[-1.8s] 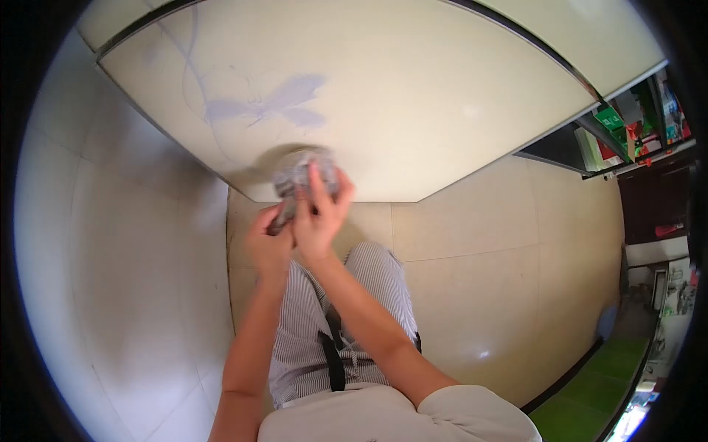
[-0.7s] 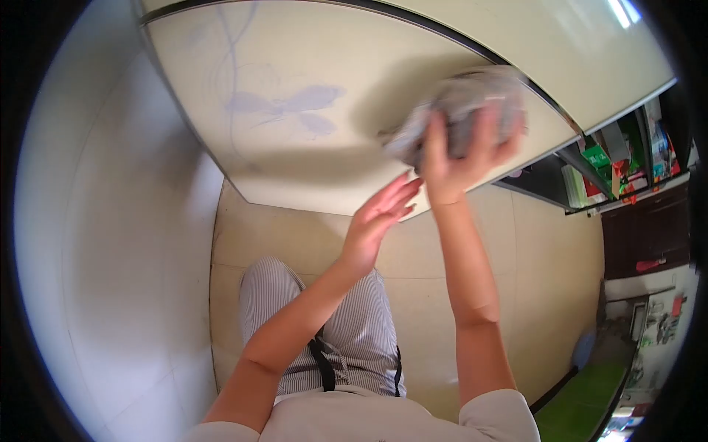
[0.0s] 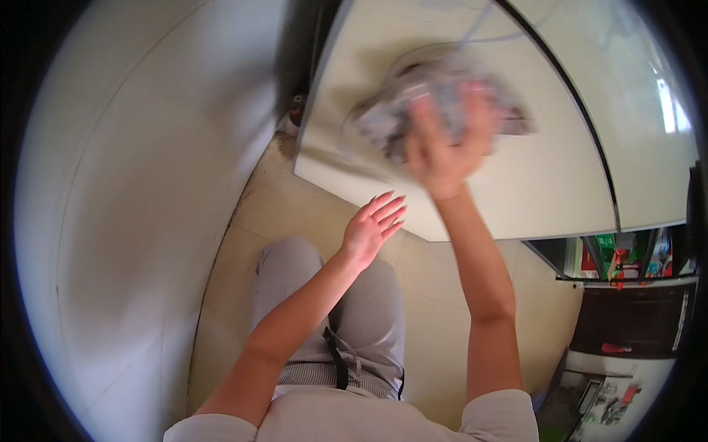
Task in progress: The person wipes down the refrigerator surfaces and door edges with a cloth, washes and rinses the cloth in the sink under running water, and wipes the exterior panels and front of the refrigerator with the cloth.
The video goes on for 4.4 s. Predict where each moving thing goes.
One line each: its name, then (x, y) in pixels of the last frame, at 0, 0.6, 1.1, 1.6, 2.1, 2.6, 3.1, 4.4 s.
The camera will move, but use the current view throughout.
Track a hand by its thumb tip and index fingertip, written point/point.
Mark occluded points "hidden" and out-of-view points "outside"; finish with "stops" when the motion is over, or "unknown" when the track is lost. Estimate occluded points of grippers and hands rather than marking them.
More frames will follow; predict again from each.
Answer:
gray cleaning cloth: (437, 107) (288, 142) (358, 196) (372, 209) (303, 165) (356, 167) (501, 242) (456, 244)
left hand: (372, 201)/(390, 194) (294, 201)/(304, 195) (277, 208)/(285, 199) (263, 214)/(271, 203) (297, 217)/(306, 208) (353, 235)/(362, 231) (381, 246)/(385, 243) (461, 252)/(452, 253)
right hand: (432, 116)/(425, 90) (282, 168)/(269, 156) (355, 217)/(351, 212) (371, 229)/(364, 223) (310, 183)/(295, 172) (361, 196)/(350, 185) (489, 254)/(482, 242) (456, 244)/(460, 234)

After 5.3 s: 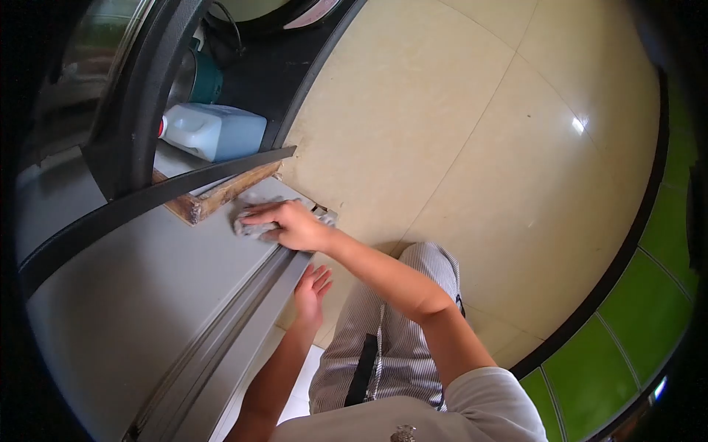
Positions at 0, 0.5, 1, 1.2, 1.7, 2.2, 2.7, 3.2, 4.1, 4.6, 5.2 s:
gray cleaning cloth: (261, 222) (279, 191) (256, 209) (295, 194) (275, 209) (312, 196) (318, 199) (323, 198) (236, 225) hidden hidden
left hand: (315, 272)/(316, 265) (312, 268)/(316, 261) (314, 271)/(314, 263) (316, 275)/(312, 265) (336, 276)/(333, 262) (343, 276)/(339, 263) (336, 275)/(332, 262) (340, 275)/(335, 263) (318, 287)/(314, 272) (294, 359)/(285, 340) outside
right hand: (271, 233)/(247, 221) (289, 199)/(272, 186) (266, 212)/(241, 195) (297, 194)/(285, 183) (291, 220)/(268, 210) (319, 211)/(300, 205) (315, 211)/(309, 211) (319, 210)/(313, 209) (250, 230)/(223, 215) unknown

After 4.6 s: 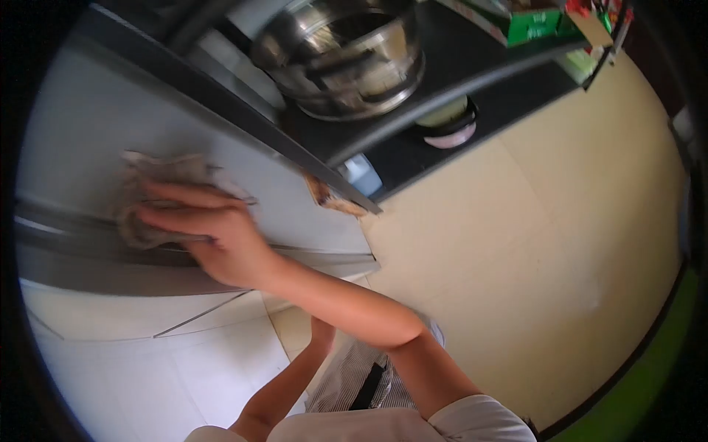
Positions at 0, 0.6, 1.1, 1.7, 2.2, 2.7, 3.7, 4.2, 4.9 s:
gray cleaning cloth: (177, 193) (111, 208) (113, 353) (170, 377) outside outside outside outside outside
cream lower refrigerator door: (265, 287) (265, 287) (277, 297) (279, 287) (297, 344) (303, 335) (312, 347) (306, 358) (295, 361)
left hand: (333, 302)/(333, 291) (208, 333)/(206, 329) (145, 342)/(132, 346) (177, 359)/(169, 358) outside outside outside outside outside
right hand: (192, 233)/(148, 206) (155, 278)/(112, 241) (136, 349)/(118, 350) (179, 383)/(160, 378) outside outside outside outside outside

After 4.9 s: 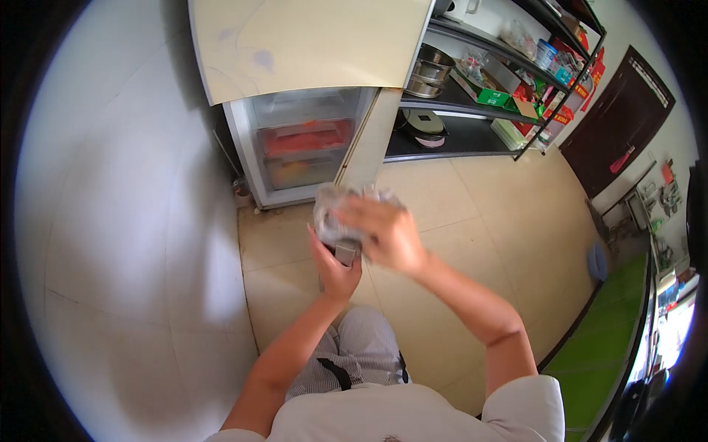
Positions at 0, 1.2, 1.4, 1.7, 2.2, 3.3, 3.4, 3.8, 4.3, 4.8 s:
gray cleaning cloth: (348, 215) (356, 164) (336, 242) (362, 169) (392, 282) (450, 204) (459, 214) (579, 187) (634, 154) (632, 137)
cream lower refrigerator door: (364, 166) (351, 174) (356, 171) (348, 177) (354, 183) (354, 183) (354, 183) (354, 183) (354, 183) hidden
left hand: (359, 248)/(315, 228) (347, 239)/(299, 222) (352, 252)/(314, 222) (346, 237)/(297, 222) (367, 314)/(350, 286) (457, 208)/(435, 185) (461, 211)/(445, 199) (585, 168)/(569, 175) (633, 137)/(622, 141) (630, 127)/(627, 137)
right hand: (374, 230)/(342, 212) (376, 173)/(352, 160) (356, 247)/(325, 235) (371, 144)/(356, 130) (410, 270)/(397, 255) (456, 209)/(439, 201) (469, 213)/(455, 210) (590, 195)/(569, 203) (641, 154)/(633, 168) (639, 136)/(637, 149)

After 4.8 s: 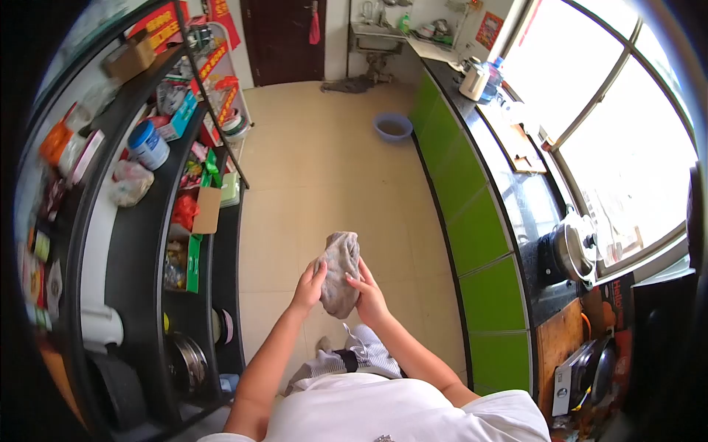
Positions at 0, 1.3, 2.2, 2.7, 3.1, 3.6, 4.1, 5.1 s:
gray cleaning cloth: (340, 273) (360, 68) (371, 21) (380, 7) (377, 18) (373, 20) stops
left hand: (323, 263)/(330, 258) (355, 54)/(358, 62) (367, 13)/(370, 16) (375, 10)/(375, 8) (368, 15)/(371, 16) (368, 18)/(369, 20) stops
right hand: (351, 278)/(356, 258) (370, 75)/(372, 77) (376, 24)/(375, 24) (387, 5)/(384, 5) (386, 17)/(385, 20) (385, 24)/(382, 20) (374, 24)/(372, 30) (376, 23)/(377, 25)

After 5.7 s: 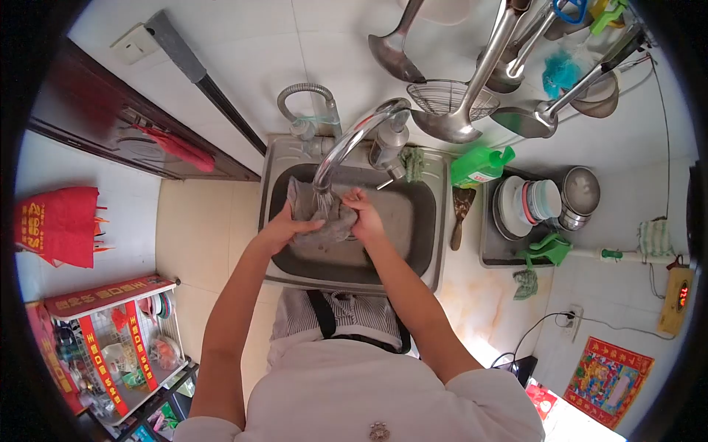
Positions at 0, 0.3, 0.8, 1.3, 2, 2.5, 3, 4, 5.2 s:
left hand: (317, 223)/(309, 191) (320, 221)/(312, 192) (274, 193)/(277, 195) (278, 177)/(289, 176) (284, 201)/(289, 212) (283, 192)/(284, 192) (283, 200)/(283, 191) (297, 198)/(302, 184) (320, 197)/(319, 197)
right hand: (347, 199)/(350, 191) (345, 212)/(338, 218) (373, 192)/(368, 184) (355, 229)/(340, 228) (382, 214)/(372, 205) (376, 219)/(370, 216) (376, 214)/(386, 225) (328, 240)/(362, 200) (339, 206)/(351, 197)

